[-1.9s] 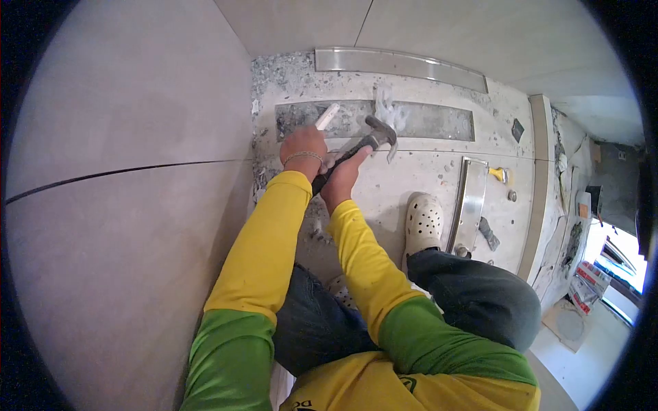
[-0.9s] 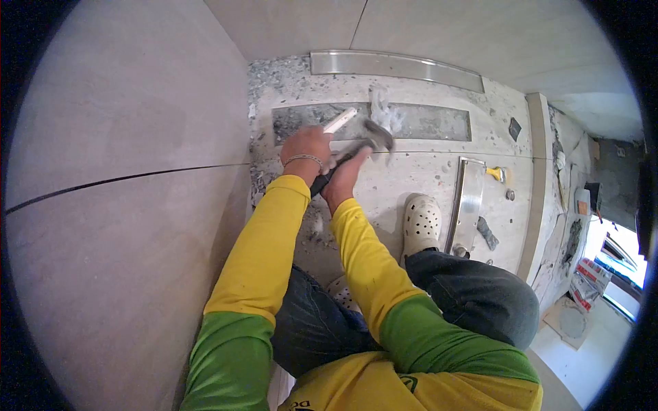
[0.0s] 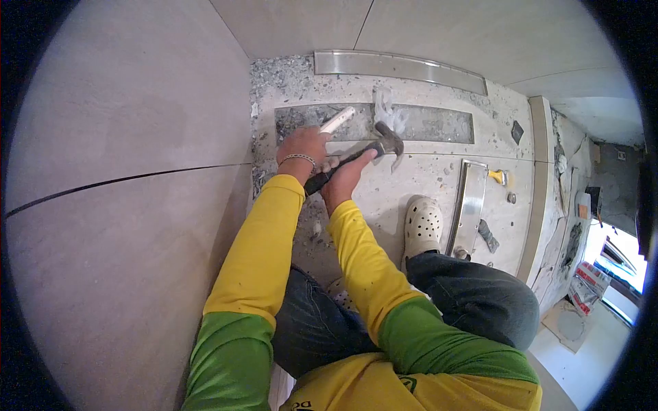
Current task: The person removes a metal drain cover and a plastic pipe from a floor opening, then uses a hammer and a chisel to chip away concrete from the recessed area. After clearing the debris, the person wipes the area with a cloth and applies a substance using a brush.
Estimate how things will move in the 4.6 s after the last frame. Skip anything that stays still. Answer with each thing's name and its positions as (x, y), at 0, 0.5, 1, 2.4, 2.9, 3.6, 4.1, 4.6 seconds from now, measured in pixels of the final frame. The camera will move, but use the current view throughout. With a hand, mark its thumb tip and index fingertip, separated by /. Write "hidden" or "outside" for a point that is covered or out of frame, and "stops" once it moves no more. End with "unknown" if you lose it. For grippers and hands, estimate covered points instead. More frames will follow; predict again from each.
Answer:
black-handled claw hammer: (351, 159) (339, 163) (338, 159) (317, 160) (357, 166) (362, 141) (361, 164) (366, 156)
white-handled chisel: (328, 127) (324, 130) (314, 126) (287, 131) (326, 131) (320, 122) (309, 127) (306, 135)
left hand: (326, 138)/(316, 137) (324, 134)/(312, 134) (314, 130)/(302, 134) (283, 138)/(274, 132) (321, 127)/(316, 134) (311, 123)/(303, 133) (304, 122)/(298, 127) (302, 128)/(293, 141)
right hand: (372, 148)/(341, 148) (363, 137)/(331, 146) (360, 132)/(332, 149) (346, 144)/(313, 153) (379, 138)/(356, 158) (368, 115)/(357, 141) (373, 131)/(355, 162) (381, 136)/(359, 158)

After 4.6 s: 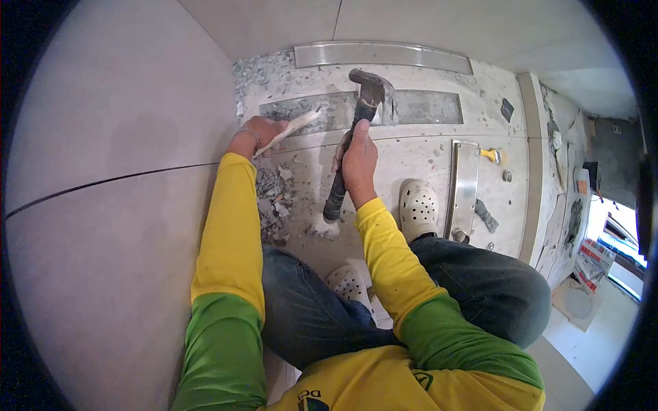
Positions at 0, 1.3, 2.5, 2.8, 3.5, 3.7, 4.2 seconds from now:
black-handled claw hammer: (350, 142) (345, 149) (573, 308) (567, 312) (570, 312) (569, 311) (478, 176)
white-handled chisel: (291, 127) (287, 123) (292, 110) (326, 115) (345, 117) (320, 107) (348, 113)
left hand: (286, 121)/(279, 135) (283, 114)/(273, 130) (298, 116)/(289, 118) (328, 119)/(317, 120) (338, 120)/(323, 121) (316, 116)/(308, 115) (348, 122)/(329, 130)
right hand: (362, 120)/(343, 145) (359, 117)/(340, 147) (610, 285)/(593, 289) (608, 287)/(592, 294) (611, 283)/(594, 291) (608, 282)/(591, 290) (484, 143)/(481, 160)

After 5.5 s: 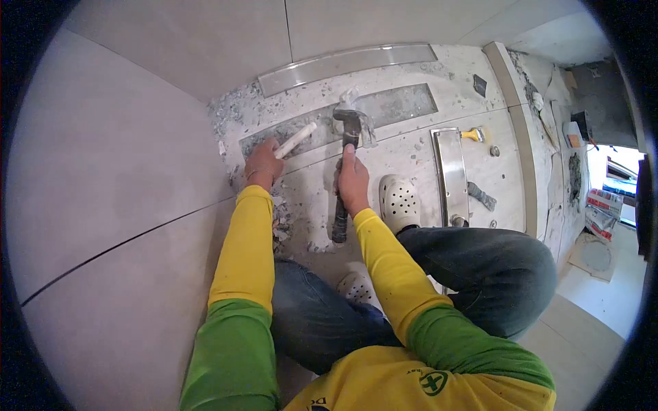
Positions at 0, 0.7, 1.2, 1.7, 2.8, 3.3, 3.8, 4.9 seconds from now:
black-handled claw hammer: (345, 170) (343, 161) (349, 155) (343, 160) (356, 153) (339, 162) (347, 159) (339, 165)
white-handled chisel: (291, 144) (314, 131) (317, 132) (313, 129) (313, 128) (317, 125) (319, 124) (311, 129)
left hand: (281, 158)/(276, 144) (310, 138)/(299, 142) (313, 139)/(306, 151) (309, 135)/(299, 140) (309, 134)/(299, 140) (314, 130)/(302, 140) (317, 136)/(306, 139) (306, 137)/(293, 142)
right hand: (348, 144)/(340, 165) (355, 132)/(334, 153) (372, 126)/(351, 145) (370, 137)/(345, 147) (386, 136)/(354, 146) (355, 125)/(333, 150) (369, 126)/(346, 147) (359, 137)/(332, 151)

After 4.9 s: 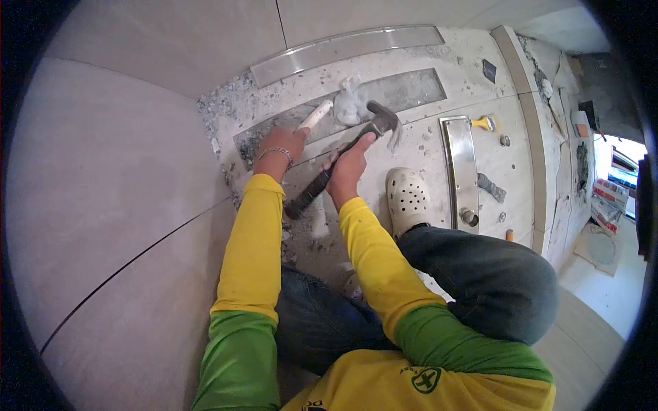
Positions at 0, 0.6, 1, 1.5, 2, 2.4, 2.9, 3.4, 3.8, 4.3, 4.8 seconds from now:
black-handled claw hammer: (342, 161) (333, 162) (326, 160) (316, 169) (349, 160) (353, 153) (349, 158) (340, 156) (338, 157) (335, 160) (330, 162)
white-handled chisel: (311, 121) (308, 122) (303, 123) (295, 127) (316, 118) (315, 119) (326, 121) (323, 116) (316, 115) (312, 120) (289, 134)
left hand: (305, 131)/(292, 136) (301, 126)/(285, 133) (299, 125)/(284, 135) (292, 132)/(280, 142) (313, 126)/(301, 131) (313, 123)/(299, 132) (316, 128)/(305, 138) (318, 120)/(308, 129) (311, 123)/(302, 134) (310, 129)/(301, 137) (289, 146)/(283, 148)
right hand: (364, 130)/(334, 146) (358, 132)/(330, 148) (355, 131)/(326, 149) (332, 129)/(314, 155) (373, 129)/(346, 148) (382, 129)/(350, 139) (372, 126)/(347, 148) (364, 118)/(340, 142) (367, 122)/(343, 142) (351, 122)/(332, 149) (356, 131)/(328, 150)

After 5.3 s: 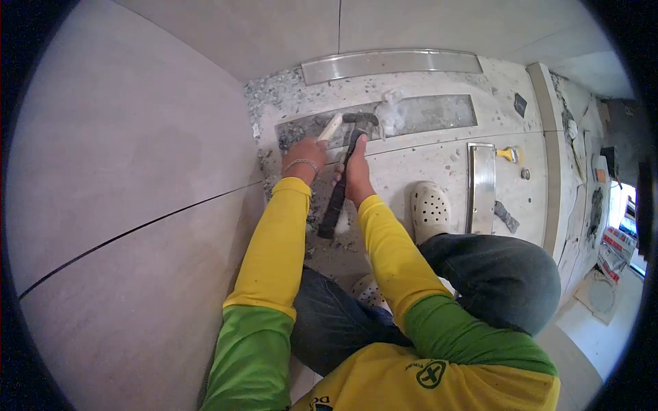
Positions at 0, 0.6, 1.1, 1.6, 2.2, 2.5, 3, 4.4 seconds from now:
black-handled claw hammer: (345, 171) (349, 171) (339, 172) (344, 162) (338, 174) (341, 173) (355, 148) (355, 162)
white-handled chisel: (326, 134) (320, 135) (319, 139) (321, 136) (319, 138) (321, 137) (330, 140) (305, 150)
left hand: (325, 140)/(316, 144) (313, 140)/(306, 150) (318, 144)/(308, 150) (319, 141)/(311, 151) (318, 141)/(308, 153) (319, 142)/(309, 153) (337, 150)/(326, 157) (313, 155)/(304, 163)
right hand: (367, 136)/(345, 159) (364, 134)/(346, 158) (361, 139)/(338, 158) (366, 128)/(343, 149) (353, 134)/(334, 159) (354, 135)/(336, 160) (368, 129)/(342, 151) (375, 133)/(353, 153)

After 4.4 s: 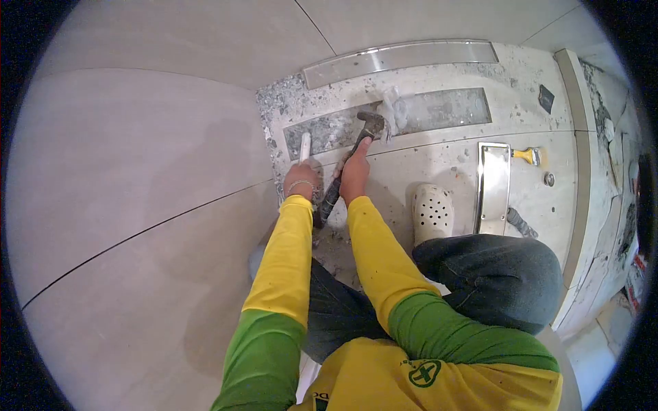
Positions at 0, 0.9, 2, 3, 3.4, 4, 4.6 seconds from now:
black-handled claw hammer: (347, 164) (340, 183) (335, 173) (337, 170) (331, 183) (369, 176) (391, 149)
white-handled chisel: (305, 152) (317, 161) (296, 157) (291, 155) (286, 155) (297, 139) (308, 128)
left hand: (312, 157)/(307, 164) (315, 167)/(310, 167) (294, 150)/(286, 170) (292, 145)/(280, 156) (281, 153)/(280, 169) (291, 142)/(290, 152) (298, 137)/(298, 143)
right hand: (367, 136)/(346, 156) (340, 150)/(334, 174) (335, 134)/(328, 164) (343, 132)/(328, 159) (325, 147)/(322, 174) (385, 142)/(370, 164) (391, 112)/(387, 139)

